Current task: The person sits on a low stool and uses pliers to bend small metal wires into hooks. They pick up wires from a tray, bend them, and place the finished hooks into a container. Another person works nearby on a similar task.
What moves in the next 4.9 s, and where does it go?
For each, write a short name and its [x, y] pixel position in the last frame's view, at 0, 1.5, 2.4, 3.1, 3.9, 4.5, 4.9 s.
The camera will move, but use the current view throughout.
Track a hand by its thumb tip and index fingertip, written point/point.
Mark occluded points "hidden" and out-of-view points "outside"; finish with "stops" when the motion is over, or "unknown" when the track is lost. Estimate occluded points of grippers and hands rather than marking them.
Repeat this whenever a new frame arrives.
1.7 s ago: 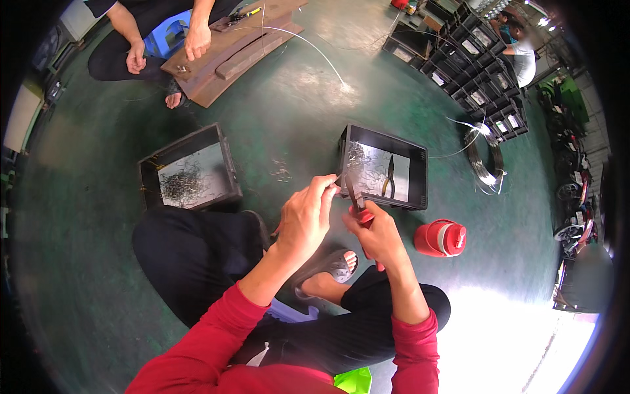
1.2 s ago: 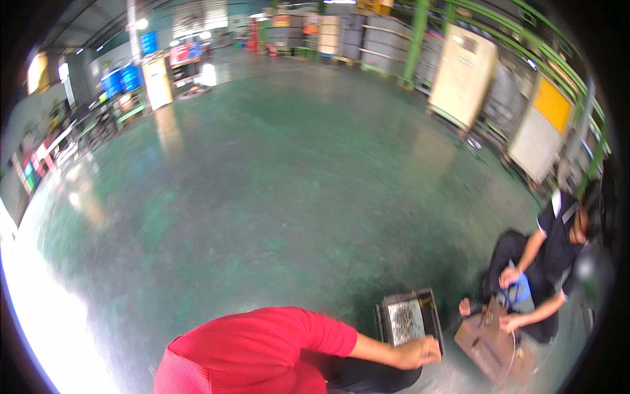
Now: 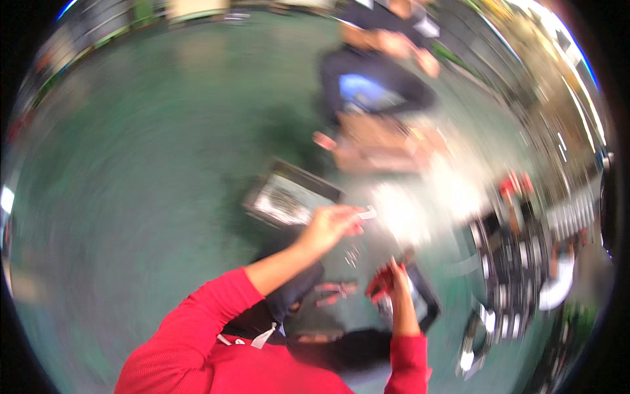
red-handled cutting pliers: [382, 281] [445, 332] [407, 302] [403, 299] [399, 303] [400, 302] [411, 310]
small metal wire hook: hidden hidden [412, 259] [412, 260] [407, 266] [408, 264] [411, 275]
left hand: [358, 217]/[363, 215] [352, 252]/[350, 248] [412, 257]/[414, 254] [411, 260]/[414, 257] [408, 265]/[410, 262] [410, 263]/[412, 262] [410, 251]/[415, 253]
right hand: [394, 261]/[388, 267] [442, 327]/[437, 326] [398, 298]/[391, 298] [396, 296]/[385, 294] [389, 300]/[385, 297] [390, 299]/[387, 296] [398, 308]/[399, 308]

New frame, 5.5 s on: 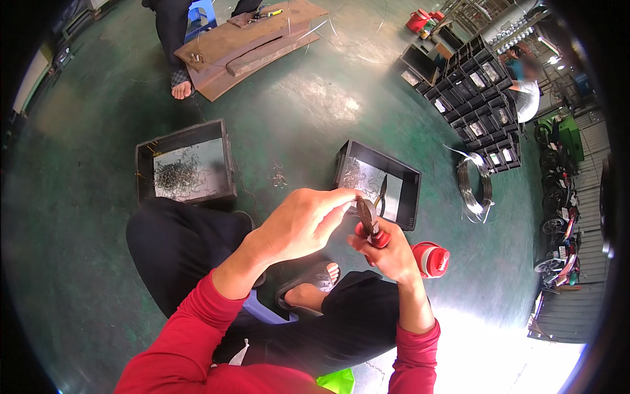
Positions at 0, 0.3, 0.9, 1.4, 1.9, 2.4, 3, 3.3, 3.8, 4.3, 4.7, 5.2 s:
red-handled cutting pliers: [373, 232] [374, 230] [375, 226] [368, 229] [337, 226] [342, 226] [360, 224] [352, 227] [353, 226] [353, 228] [362, 229] [372, 229]
small metal wire hook: [354, 200] [355, 198] [358, 195] [318, 163] [332, 168] [333, 169] [346, 178] [334, 173] [336, 183] [336, 188] [345, 197] [357, 203]
left hand: [340, 205]/[358, 192] [343, 205]/[362, 192] [346, 208]/[359, 192] [323, 171]/[326, 171] [326, 168]/[326, 164] [326, 173]/[324, 169] [324, 177]/[330, 181] [322, 176]/[324, 175] [324, 184]/[337, 182] [325, 187]/[338, 186] [331, 201]/[349, 195] [344, 210]/[362, 200]
right hand: [349, 241]/[361, 238] [353, 232]/[364, 230] [356, 224]/[369, 222] [354, 236]/[354, 227] [324, 233]/[312, 235] [327, 232]/[315, 231] [343, 225]/[354, 223] [337, 233]/[344, 228] [337, 232]/[341, 227] [337, 236]/[342, 231] [344, 236]/[353, 230] [351, 230]/[363, 229]

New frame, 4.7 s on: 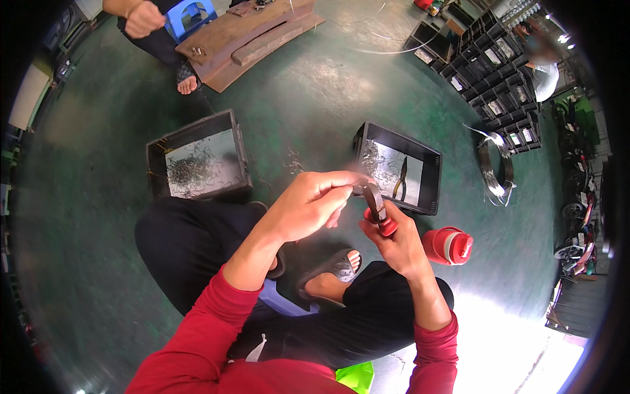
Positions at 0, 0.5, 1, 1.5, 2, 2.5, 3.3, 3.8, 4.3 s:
red-handled cutting pliers: [382, 218] [392, 218] [391, 210] [380, 215] [376, 217] [381, 218] [391, 206] [378, 196] [376, 193]
red and black combination pliers: [315, 220] [315, 220] [315, 220] [315, 220] [315, 220] [315, 220] [310, 205] [355, 190] [358, 191]
small metal wire hook: [362, 185] [375, 190] [375, 183] [363, 169] [363, 173] [360, 168] [367, 154] [372, 146] [372, 145]
left hand: [346, 191]/[367, 183] [361, 199]/[380, 187] [364, 190]/[383, 174] [347, 184]/[360, 166] [345, 187]/[363, 168] [338, 174]/[344, 163] [303, 219]/[300, 209] [339, 205]/[336, 190] [338, 207]/[336, 197]
right hand: [363, 226]/[372, 219] [370, 219]/[383, 218] [371, 218]/[380, 212] [370, 232]/[372, 219] [367, 230]/[369, 219] [365, 219]/[369, 227] [383, 188]/[378, 201] [364, 185]/[364, 198] [363, 188]/[368, 203]

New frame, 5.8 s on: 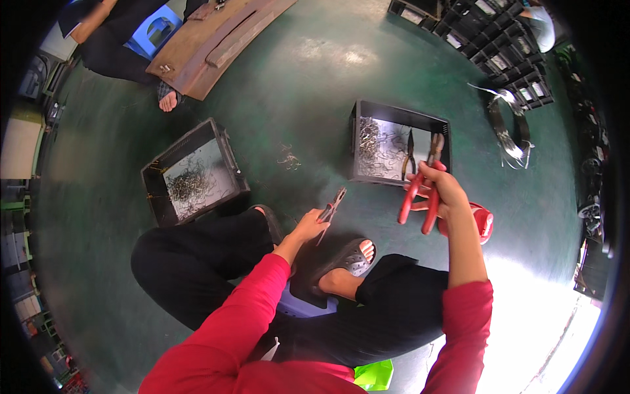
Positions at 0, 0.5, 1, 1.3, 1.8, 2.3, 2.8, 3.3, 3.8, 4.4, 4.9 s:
red-handled cutting pliers: [428, 179] [434, 181] [403, 180] [377, 187] [375, 188] [376, 188] [417, 173] [411, 171] [387, 175] [384, 173] [380, 174]
red and black combination pliers: [330, 210] [318, 207] [318, 207] [318, 207] [318, 207] [318, 207] [318, 207] [312, 201] [318, 161] [330, 173] [332, 179]
small metal wire hook: hidden hidden [304, 103] [323, 112] [344, 126] [347, 127] [399, 111] [396, 110] [363, 113] [365, 108] [361, 114]
left hand: [328, 223]/[327, 212] [278, 147]/[276, 141] [310, 117]/[308, 116] [320, 127]/[318, 126] [334, 146]/[330, 141] [338, 145]/[335, 139] [328, 223]/[307, 196] [310, 218]/[307, 208] [316, 185]/[312, 159] [321, 191]/[317, 161] [319, 201]/[317, 170]
right hand: [419, 162]/[415, 168] [428, 170]/[420, 171] [390, 180]/[386, 180] [359, 193]/[364, 186] [353, 193]/[360, 186] [353, 192]/[361, 195] [396, 167]/[398, 181] [394, 161]/[391, 177] [365, 170]/[371, 186] [361, 166]/[367, 188] [355, 168]/[366, 190]

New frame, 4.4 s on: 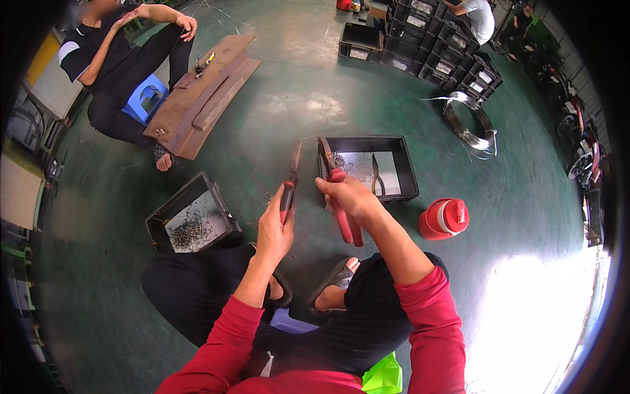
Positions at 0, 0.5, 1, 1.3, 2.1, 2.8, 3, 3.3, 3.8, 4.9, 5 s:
red-handled cutting pliers: [337, 183] [335, 186] [337, 186] [344, 186] [350, 183] [361, 183] [361, 190] [371, 191] [352, 206] [340, 221] [340, 221]
red and black combination pliers: [289, 187] [293, 191] [291, 188] [287, 190] [278, 194] [299, 205] [303, 199] [304, 213] [280, 245] stops
small metal wire hook: [310, 138] [310, 143] [310, 145] [313, 147] [314, 151] hidden hidden hidden hidden hidden hidden
left hand: [291, 208]/[283, 185] [291, 216]/[285, 192] [297, 213]/[286, 190] [299, 213]/[290, 196] [298, 219]/[298, 211] [306, 224]/[311, 223] [312, 223]/[311, 215] [310, 229]/[306, 223] [298, 192]/[299, 183] [287, 191]/[299, 190] [289, 192]/[300, 191]
right hand: [317, 181]/[327, 198] [314, 185]/[328, 201] [319, 187]/[329, 201] [326, 190]/[337, 195] [347, 182]/[356, 178] [365, 201]/[371, 181] [357, 198]/[367, 190] [354, 191]/[358, 201] [339, 205]/[337, 216] [324, 235]/[331, 229] [323, 235]/[331, 229]

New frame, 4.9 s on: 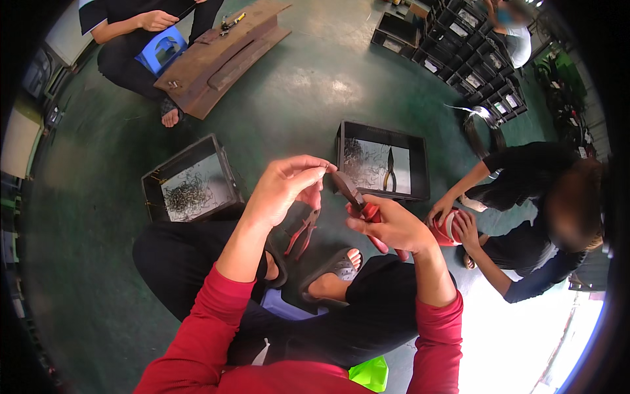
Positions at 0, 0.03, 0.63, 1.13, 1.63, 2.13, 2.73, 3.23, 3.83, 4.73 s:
red-handled cutting pliers: [366, 210] [366, 210] [365, 206] [363, 208] [365, 207] [366, 205] [370, 197] [356, 195] [368, 177] [368, 166]
small metal wire hook: [328, 168] [328, 169] [329, 167] [330, 173] [337, 176] [338, 176] [304, 141] [311, 149] [313, 153] hidden
left hand: [321, 167]/[331, 168] [322, 169]/[333, 170] [323, 168]/[333, 167] [322, 173]/[330, 176] [327, 179]/[331, 189] [329, 178]/[332, 186] [303, 144]/[314, 147] [303, 143]/[314, 139] [305, 150]/[322, 147] [336, 187]/[341, 178]
right hand: [349, 222]/[353, 216] [348, 222]/[353, 216] [350, 218]/[353, 217] [350, 222]/[353, 217] [351, 219]/[360, 214] [350, 212]/[361, 207] [355, 203]/[357, 202] [341, 203]/[340, 200] [347, 185]/[348, 180] [355, 185]/[361, 173]

